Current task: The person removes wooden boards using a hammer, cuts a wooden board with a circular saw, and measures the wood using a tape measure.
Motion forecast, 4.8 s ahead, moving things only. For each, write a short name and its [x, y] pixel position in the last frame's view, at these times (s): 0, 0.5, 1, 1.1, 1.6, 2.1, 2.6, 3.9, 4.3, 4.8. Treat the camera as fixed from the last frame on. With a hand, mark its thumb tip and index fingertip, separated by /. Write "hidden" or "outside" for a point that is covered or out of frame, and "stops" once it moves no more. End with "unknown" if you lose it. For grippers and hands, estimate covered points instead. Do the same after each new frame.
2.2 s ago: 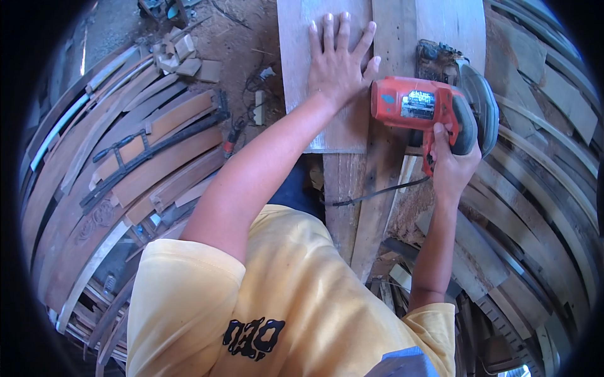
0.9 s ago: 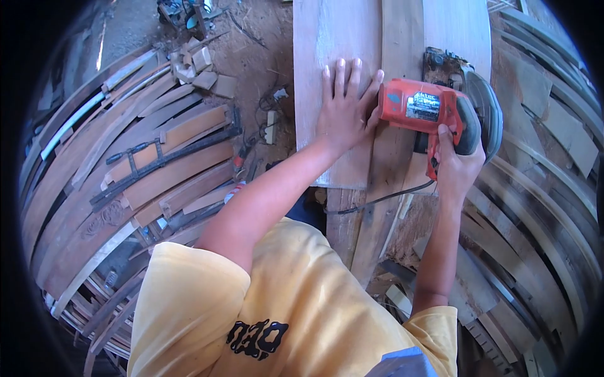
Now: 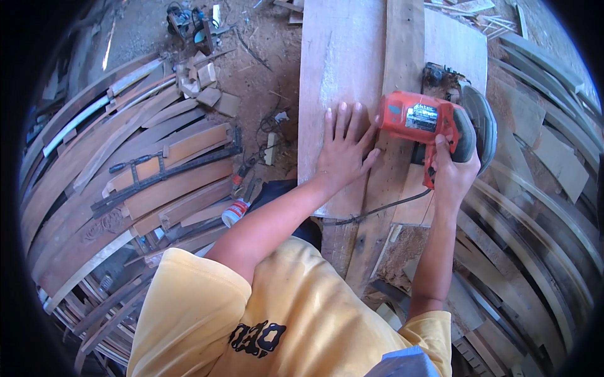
red circular saw: [438, 119] [441, 106] [439, 95] [440, 92] [445, 73] [450, 57] [450, 43] [469, 229] [326, 367] [239, 341]
right hand: [442, 137]/[453, 120] [447, 117]/[458, 99] [448, 102]/[456, 83] [448, 98]/[456, 80] [452, 77]/[460, 56] [451, 57]/[459, 41] [451, 39]/[456, 28] [466, 261]/[484, 251] [314, 366]/[324, 368] [231, 336]/[234, 336]

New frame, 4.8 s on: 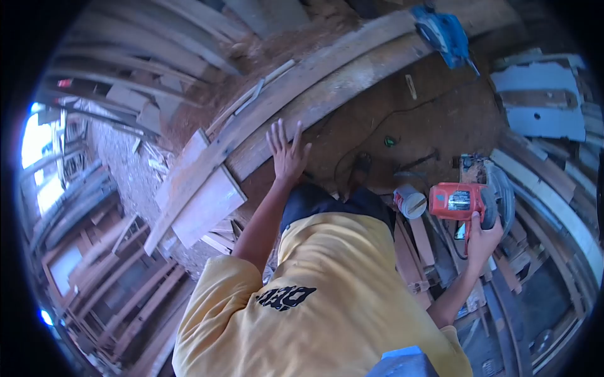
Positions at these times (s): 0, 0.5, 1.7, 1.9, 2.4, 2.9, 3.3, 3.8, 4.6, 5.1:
red circular saw: [472, 200] [437, 139] [414, 125] stops
left hand: [308, 145]/[296, 122] [348, 106]/[350, 82] [345, 110]/[351, 83] [330, 118]/[329, 90] [221, 184]/[195, 192] [225, 174]/[203, 191] [226, 176]/[205, 192] [219, 171]/[199, 195] unknown
right hand: [477, 212]/[485, 204] [443, 144]/[444, 142] [366, 177]/[364, 172] [351, 173]/[350, 164] [240, 159]/[212, 143] [241, 140]/[212, 134] [240, 139]/[215, 132] [237, 137]/[214, 130] [232, 136]/[211, 129] [233, 138]/[214, 130]

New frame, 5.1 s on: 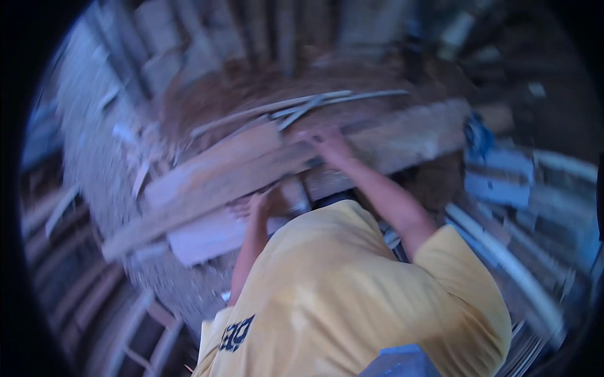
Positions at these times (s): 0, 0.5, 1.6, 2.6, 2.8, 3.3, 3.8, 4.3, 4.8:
claw hammer: [398, 202] [398, 202] hidden [400, 221] [388, 235] [254, 207] [285, 180] [261, 197] [299, 139]
left hand: [275, 183]/[230, 202] [274, 185]/[237, 176] [275, 163]/[260, 150] [279, 162]/[274, 151] [279, 169]/[270, 155] [241, 188]/[207, 192] [241, 187]/[207, 192] unknown
right hand: [318, 152]/[303, 135] [377, 239]/[391, 224] [373, 203]/[375, 203] [408, 224]/[407, 219] [417, 237]/[413, 225] [212, 194]/[233, 187] [294, 152]/[302, 160] [226, 179]/[246, 179] [309, 65]/[316, 86]

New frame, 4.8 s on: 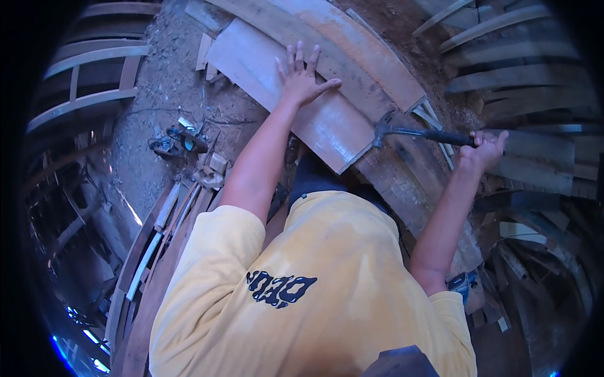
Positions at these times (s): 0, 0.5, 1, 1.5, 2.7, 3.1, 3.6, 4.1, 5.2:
claw hammer: [429, 135] [432, 131] [417, 144] [426, 149] [230, 4] outside outside outside [315, 127]
small metal nail: hidden hidden hidden hidden hidden hidden hidden [264, 18] [287, 74]
right hand: [509, 131]/[494, 142] [507, 115]/[495, 131] [434, 151]/[435, 164] [450, 168]/[446, 171] outside outside outside outside [297, 79]/[303, 73]

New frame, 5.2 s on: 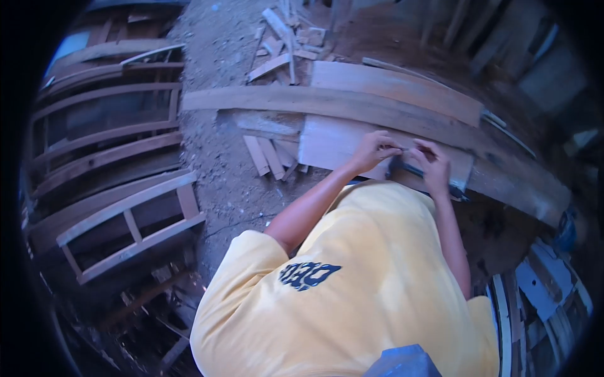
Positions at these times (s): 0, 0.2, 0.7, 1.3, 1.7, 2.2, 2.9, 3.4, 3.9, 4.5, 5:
long narrow wooden plank: [401, 116] [401, 116] [401, 116] [401, 116] [387, 114] [390, 115] [394, 110] outside [517, 32] [535, 42] hidden
left hand: [399, 153]/[401, 150] [398, 154]/[399, 150] [368, 129]/[367, 125] [324, 107]/[320, 105] [320, 99]/[317, 97] [324, 102]/[322, 100] [281, 95]/[284, 99] unknown
right hand: [414, 150]/[414, 142] [406, 149]/[404, 145] [471, 134]/[471, 137] [466, 134]/[467, 134] [465, 134]/[466, 135] [465, 135]/[466, 134] [481, 126]/[491, 123] [511, 43]/[517, 45] unknown

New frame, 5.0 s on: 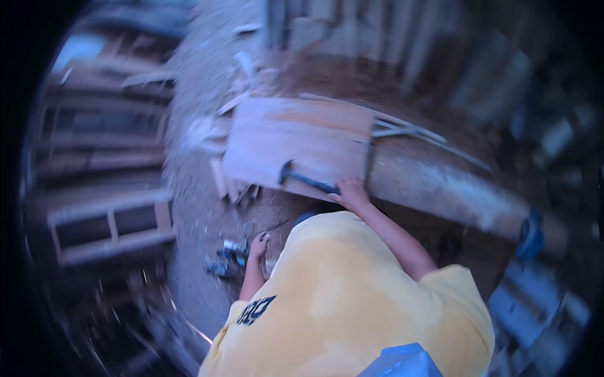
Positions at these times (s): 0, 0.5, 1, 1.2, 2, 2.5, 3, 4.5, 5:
claw hammer: [313, 183] [383, 185] [457, 187] [461, 192] stops
green tape measure: hidden hidden [431, 249] [431, 249] [424, 249] [419, 249] [423, 240] [402, 221] [367, 203]
left hand: [269, 234]/[265, 231] [284, 200]/[284, 197] [334, 215]/[329, 211] [360, 214]/[351, 207] [459, 196]/[463, 180] [465, 203]/[469, 184] [432, 227]/[461, 224] [126, 264]/[136, 269] [326, 185]/[336, 182]
right hand: [330, 197]/[338, 184] [402, 210]/[414, 201] [476, 215]/[479, 212] [456, 247]/[460, 245] [409, 236]/[408, 237] [426, 241]/[423, 241] [429, 234]/[425, 236] [394, 209]/[391, 212] [347, 204]/[361, 196]

